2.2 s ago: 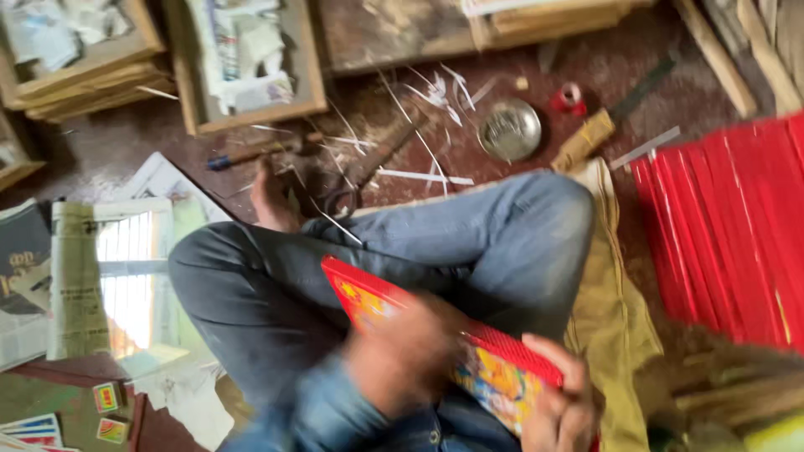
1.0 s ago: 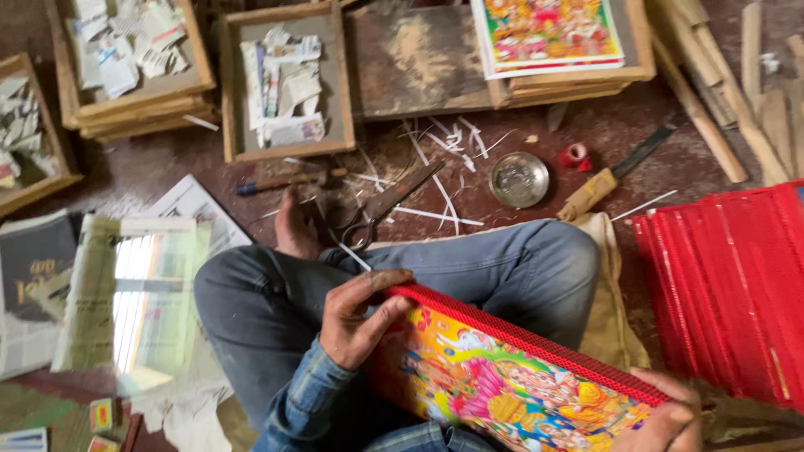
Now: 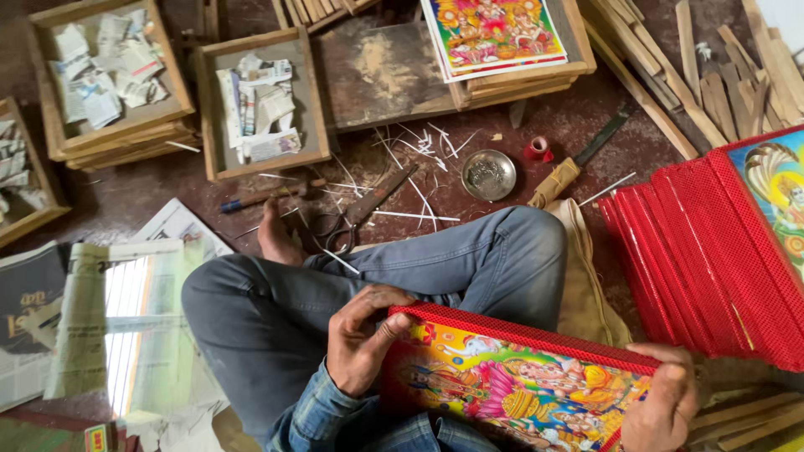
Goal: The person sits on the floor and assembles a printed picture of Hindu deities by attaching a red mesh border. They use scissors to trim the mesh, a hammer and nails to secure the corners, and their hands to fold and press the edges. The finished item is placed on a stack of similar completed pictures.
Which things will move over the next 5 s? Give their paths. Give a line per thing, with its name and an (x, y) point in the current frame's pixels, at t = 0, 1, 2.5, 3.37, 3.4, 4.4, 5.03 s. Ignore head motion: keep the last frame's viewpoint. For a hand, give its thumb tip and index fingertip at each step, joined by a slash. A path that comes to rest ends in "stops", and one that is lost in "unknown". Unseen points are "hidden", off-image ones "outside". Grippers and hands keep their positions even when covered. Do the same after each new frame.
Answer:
red-bordered deity picture with yellow and pink print: (513, 387) (487, 413) (537, 378) (525, 358) (526, 357) (510, 356) (582, 395)
left hand: (407, 316)/(407, 300) (386, 371)/(382, 344) (463, 276)/(461, 263) (468, 278)/(447, 233) (467, 281)/(445, 235) (418, 292)/(415, 259) (470, 323)/(463, 272)
right hand: (680, 368)/(637, 359) (579, 296)/(565, 307) (702, 380)/(670, 363) (656, 321)/(623, 320) (659, 320)/(624, 318) (673, 304)/(662, 287) (674, 361)/(660, 333)

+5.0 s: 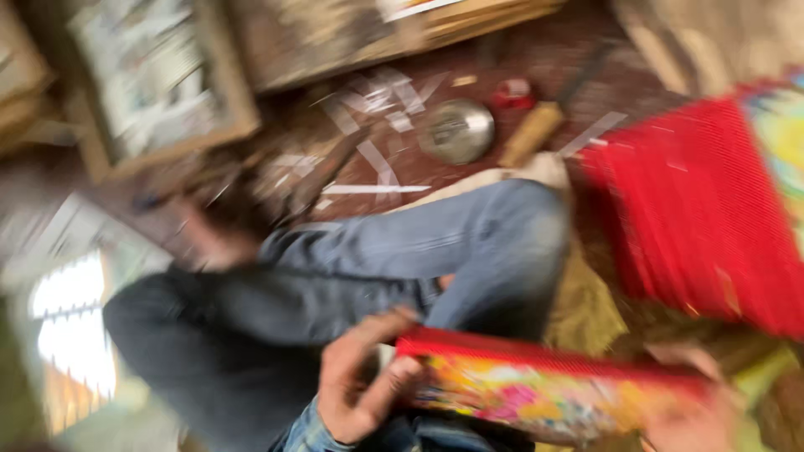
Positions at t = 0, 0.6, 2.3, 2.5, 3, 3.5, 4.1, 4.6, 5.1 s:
red-bordered deity picture with yellow and pink print: (538, 392) (470, 347) outside outside stops
wooden frame holding newspaper scraps: (151, 78) (151, 78) (151, 78) (151, 78) (151, 78) (151, 78) outside outside (438, 272)
left hand: (409, 366)/(390, 309) (401, 344)/(396, 314) (757, 96)/(746, 37) (553, 145)/(569, 92) (259, 152)/(251, 140) (18, 178)/outside (2, 158)/(15, 181) outside (359, 308)/(340, 282)
right hand: (617, 320)/(601, 290) (553, 370)/(547, 347) outside (703, 255)/(732, 232) (386, 183)/(383, 162) (329, 191)/(327, 178) (177, 146)/(204, 111) (210, 179)/(214, 134) (519, 378)/(547, 335)

